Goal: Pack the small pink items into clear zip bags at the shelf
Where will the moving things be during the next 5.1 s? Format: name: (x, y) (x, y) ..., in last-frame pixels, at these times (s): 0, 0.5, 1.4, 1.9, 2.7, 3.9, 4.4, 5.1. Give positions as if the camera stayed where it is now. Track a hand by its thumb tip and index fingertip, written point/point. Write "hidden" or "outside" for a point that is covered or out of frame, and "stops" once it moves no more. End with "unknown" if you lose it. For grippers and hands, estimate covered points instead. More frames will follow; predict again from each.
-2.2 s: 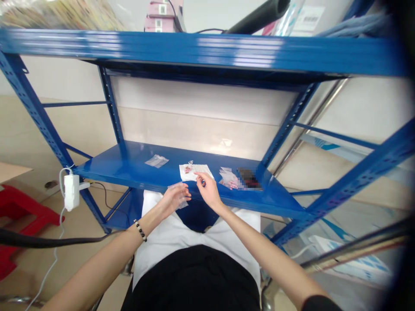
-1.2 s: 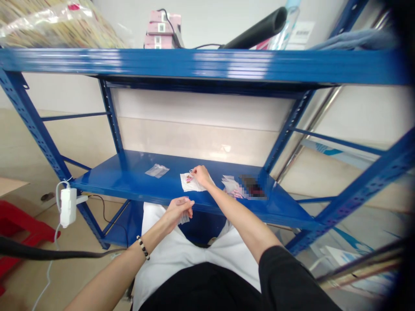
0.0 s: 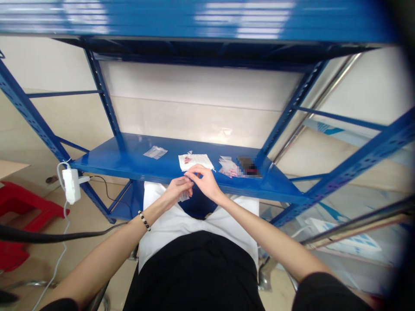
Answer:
right hand: (187, 174)/(185, 177) (195, 156)/(192, 157) (186, 169)/(186, 169) (183, 177)/(183, 181) (190, 158)/(189, 159) (186, 179)/(186, 181) (191, 157)/(188, 160) (190, 157)/(191, 157)

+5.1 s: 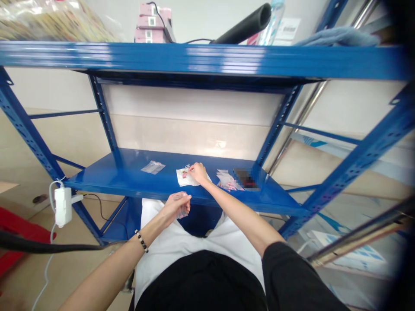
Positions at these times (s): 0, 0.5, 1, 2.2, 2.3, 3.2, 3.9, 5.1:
small clear zip bag: (183, 210) (183, 210) (183, 210) (182, 210) (182, 212) (199, 227) (204, 219) (201, 219)
left hand: (191, 196)/(187, 199) (193, 200)/(189, 202) (189, 194)/(188, 199) (192, 196)/(190, 199) (192, 197)/(189, 200) (209, 233)/(207, 231) (208, 223)/(213, 222) (200, 207)/(199, 211)
right hand: (188, 172)/(188, 171) (182, 194)/(182, 195) (184, 174)/(182, 176) (185, 170)/(184, 170) unknown

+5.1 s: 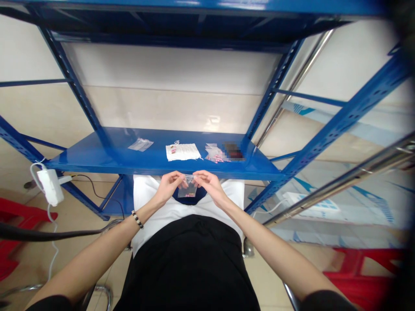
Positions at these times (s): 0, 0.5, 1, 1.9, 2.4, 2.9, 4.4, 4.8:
small clear zip bag: (188, 187) (189, 187) (188, 191) (189, 190) (190, 191) (188, 193) (212, 148) hidden
left hand: (186, 176)/(186, 180) (186, 177)/(187, 182) (190, 180)/(189, 184) (189, 179)/(188, 183) (189, 179)/(188, 182) (191, 179)/(190, 183) (182, 173)/(179, 182) (177, 169)/(175, 180)
right hand: (195, 177)/(194, 175) (196, 178)/(195, 182) (192, 181)/(190, 186) (194, 180)/(193, 185) (193, 180)/(192, 183) (193, 178)/(190, 182) (207, 136)/(205, 133) (157, 143)/(156, 140)

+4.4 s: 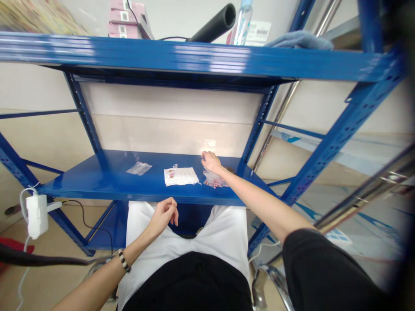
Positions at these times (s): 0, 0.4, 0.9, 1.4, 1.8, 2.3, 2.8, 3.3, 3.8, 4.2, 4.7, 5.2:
small clear zip bag: hidden hidden (135, 167) (137, 164) (145, 169) (145, 168) (167, 216) (181, 217) (184, 217) hidden hidden hidden
left hand: (179, 202)/(176, 211) (174, 197)/(172, 209) (181, 213)/(181, 217) (171, 204)/(168, 210) (168, 200)/(166, 206) (167, 200)/(164, 206) (169, 194)/(181, 215) (184, 228)/(189, 227) (189, 221)/(190, 219) (184, 224)/(190, 220) (186, 230)/(194, 224) (185, 234)/(189, 232)
right hand: (203, 161)/(202, 159) (155, 167)/(155, 165) (139, 166)/(138, 165) (144, 164)/(141, 163) (165, 165)/(160, 164) (149, 167)/(150, 168) (181, 211)/(181, 214) (185, 217)/(184, 218) (187, 219)/(181, 218) (188, 227)/(179, 231) (187, 237)/(181, 239) (184, 243)/(182, 245)

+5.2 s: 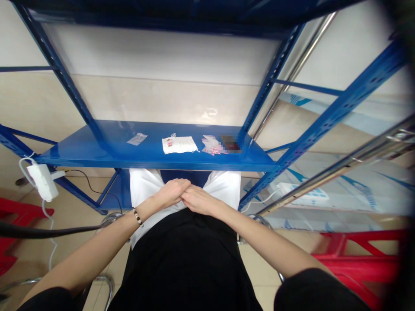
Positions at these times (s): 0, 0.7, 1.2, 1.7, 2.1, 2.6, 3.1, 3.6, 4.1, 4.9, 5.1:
left hand: (185, 193)/(188, 192) (186, 196)/(186, 192) (187, 190)/(186, 189) (173, 160)/(168, 166) (173, 160)/(168, 165) (176, 161)/(170, 166) (177, 164)/(172, 168) (176, 161)/(171, 166) (177, 162)/(172, 166) (177, 163)/(172, 167) (180, 166)/(172, 168)
right hand: (184, 200)/(182, 201) (182, 202)/(180, 203) (184, 197)/(182, 198) (191, 157)/(182, 156) (173, 141)/(171, 141) (172, 136)/(171, 137) (167, 160)/(167, 162) (174, 135)/(174, 135) (171, 136)/(171, 137) (174, 137)/(173, 138) (174, 137)/(174, 138)

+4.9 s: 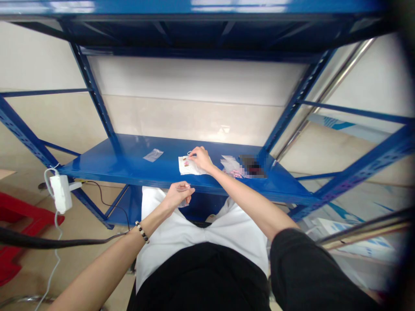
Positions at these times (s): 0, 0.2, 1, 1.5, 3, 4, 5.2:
small clear zip bag: (184, 198) (185, 196) (195, 207) (188, 205) (195, 206) (187, 207) (199, 214)
left hand: (196, 188)/(189, 191) (198, 192)/(189, 194) (207, 210)/(201, 211) (201, 195)/(192, 197) (207, 208)/(200, 207) (196, 189)/(196, 194) (213, 218)/(203, 218)
right hand: (190, 156)/(190, 157) (192, 158)/(192, 159) (197, 202)/(196, 204) (193, 161)/(190, 161) (198, 196)/(197, 199) (189, 159)/(188, 158) (202, 202)/(202, 204)

